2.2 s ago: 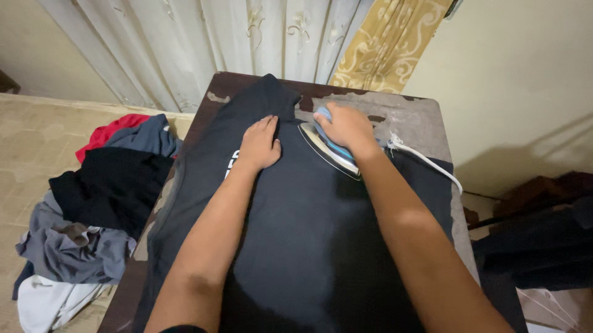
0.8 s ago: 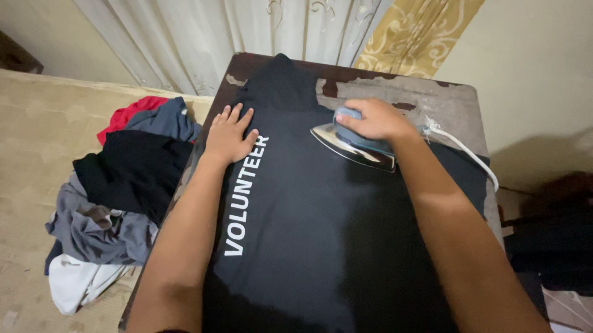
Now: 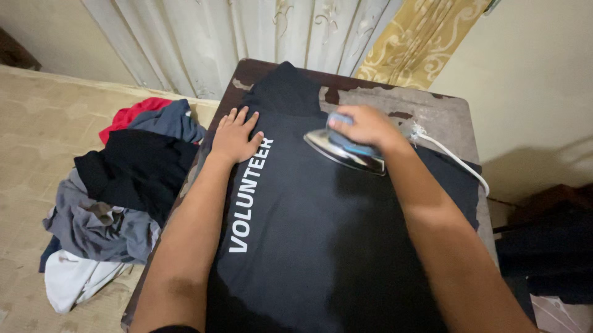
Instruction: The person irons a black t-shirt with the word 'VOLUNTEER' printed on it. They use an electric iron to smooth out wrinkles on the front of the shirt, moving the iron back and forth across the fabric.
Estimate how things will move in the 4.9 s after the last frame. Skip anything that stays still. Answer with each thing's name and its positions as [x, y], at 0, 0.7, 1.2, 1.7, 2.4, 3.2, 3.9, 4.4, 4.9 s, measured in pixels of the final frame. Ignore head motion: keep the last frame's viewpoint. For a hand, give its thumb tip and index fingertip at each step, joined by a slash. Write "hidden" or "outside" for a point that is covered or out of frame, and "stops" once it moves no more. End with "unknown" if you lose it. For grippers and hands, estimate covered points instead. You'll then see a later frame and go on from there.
blue and silver electric iron: [348, 149] [340, 154] [336, 151] [325, 147] [315, 153] [325, 144] [336, 148] [347, 144] [353, 147]
right hand: [329, 124]/[334, 115] [319, 136]/[322, 130] [319, 135]/[321, 128] [302, 127]/[306, 119] [292, 137]/[297, 131] [305, 119]/[312, 116] [317, 125]/[326, 123] [329, 112]/[339, 114] [334, 115]/[345, 111]

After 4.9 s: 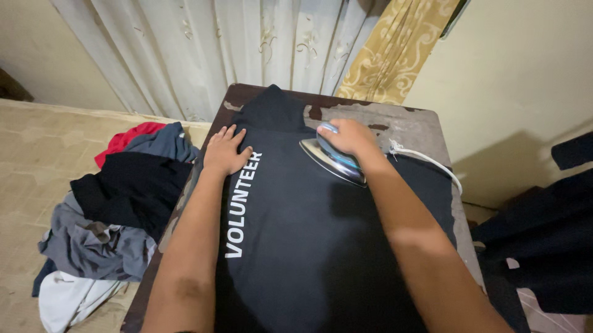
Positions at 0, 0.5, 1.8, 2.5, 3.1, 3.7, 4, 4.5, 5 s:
blue and silver electric iron: [337, 158] [344, 158] [352, 155] [353, 152] [366, 160] [375, 166] [371, 158] [391, 165] [372, 152]
left hand: [250, 150]/[243, 129] [249, 149]/[241, 129] [302, 145]/[301, 127] [302, 144]/[300, 126] [297, 144]/[297, 125] [296, 145]/[296, 126] [307, 147]/[310, 131] [312, 148]/[311, 129] [313, 148]/[315, 131]
right hand: [318, 130]/[328, 126] [324, 129]/[334, 128] [330, 120]/[343, 125] [331, 124]/[344, 129] [344, 132]/[355, 134] [352, 138]/[361, 136] [348, 131]/[358, 131] [366, 136]/[378, 134] [349, 123]/[361, 128]

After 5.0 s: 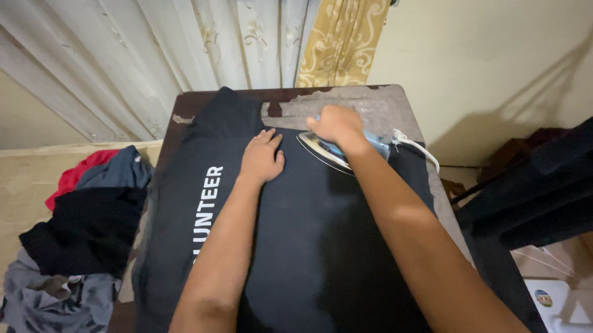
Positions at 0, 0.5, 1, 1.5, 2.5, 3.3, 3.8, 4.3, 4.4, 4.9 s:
blue and silver electric iron: [341, 147] [340, 147] [347, 148] [342, 148] [348, 148] [349, 148] [359, 151] [373, 155] [373, 155] [384, 152]
right hand: [311, 122]/[325, 123] [309, 120]/[323, 121] [318, 122]/[334, 123] [312, 124]/[325, 124] [320, 124]/[330, 125] [321, 124]/[332, 125] [332, 129]/[340, 129] [343, 134]/[352, 133] [344, 135]/[353, 135] [355, 133]/[363, 131]

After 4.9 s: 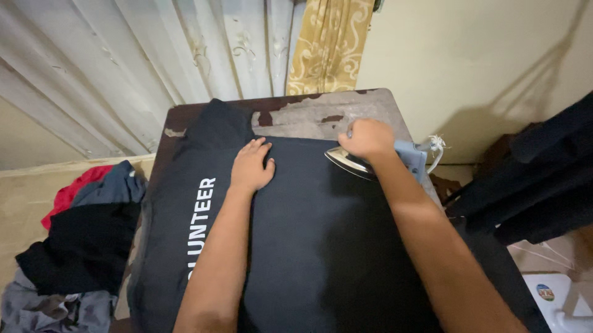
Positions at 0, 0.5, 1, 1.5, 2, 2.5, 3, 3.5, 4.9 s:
blue and silver electric iron: [374, 157] [378, 158] [390, 157] [397, 159] [393, 158] [372, 153] [367, 151] [363, 151] [360, 151]
left hand: [271, 162]/[269, 145] [271, 162]/[269, 146] [272, 162]/[270, 145] [272, 161]/[271, 144] [273, 161]/[271, 144] [269, 160]/[267, 143] [264, 157]/[248, 137] [265, 157]/[253, 137] [245, 135]/[230, 120]
right hand: [345, 139]/[353, 138] [349, 138]/[356, 134] [361, 139]/[366, 135] [369, 143]/[373, 139] [364, 140]/[371, 136] [345, 132]/[351, 130] [340, 129]/[348, 129] [335, 129]/[340, 127] [333, 130]/[337, 128]

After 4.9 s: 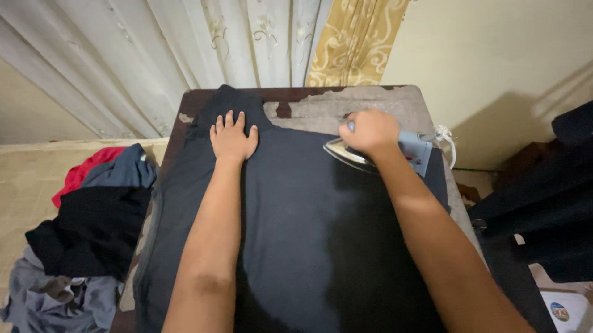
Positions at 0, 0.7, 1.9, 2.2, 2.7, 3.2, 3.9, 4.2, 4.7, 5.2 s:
blue and silver electric iron: [375, 151] [368, 142] [344, 132] [321, 137] [316, 134] [321, 137] [336, 141] [343, 143] [351, 149] [363, 153]
left hand: [254, 128]/[240, 111] [272, 133]/[262, 114] [267, 129]/[262, 114] [260, 128]/[261, 114] [260, 128]/[260, 114] [264, 129]/[260, 114] [271, 133]/[257, 113] [271, 133]/[257, 113] [266, 133]/[263, 118] [289, 147]/[269, 122]
right hand: [347, 127]/[352, 125] [338, 115]/[347, 118] [315, 103]/[327, 105] [289, 111]/[298, 113] [283, 105]/[293, 108] [289, 111]/[299, 113] [305, 116]/[316, 118] [310, 119]/[324, 122] [319, 125]/[330, 126] [332, 130]/[338, 128]

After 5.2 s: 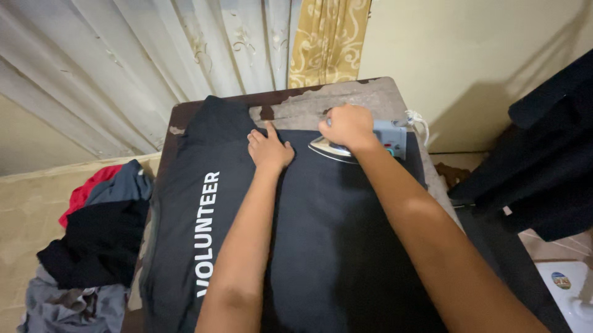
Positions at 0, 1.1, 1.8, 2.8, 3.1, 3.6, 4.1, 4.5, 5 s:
blue and silver electric iron: [358, 143] [402, 147] [399, 158] [396, 161] [398, 158] [388, 160] [384, 157] [381, 153] [376, 157]
left hand: [286, 145]/[265, 123] [286, 143]/[265, 126] [286, 143]/[265, 125] [319, 161]/[319, 145] [328, 161]/[329, 142] [326, 159]/[329, 141] [323, 156]/[329, 140] [320, 164]/[321, 149] [304, 193]/[293, 165]
right hand: [325, 125]/[331, 122] [375, 133]/[377, 132] [373, 152]/[380, 149] [372, 157]/[376, 154] [373, 153]/[380, 151] [358, 151]/[366, 150] [354, 148]/[359, 145] [352, 137]/[357, 135] [354, 145]/[358, 142]

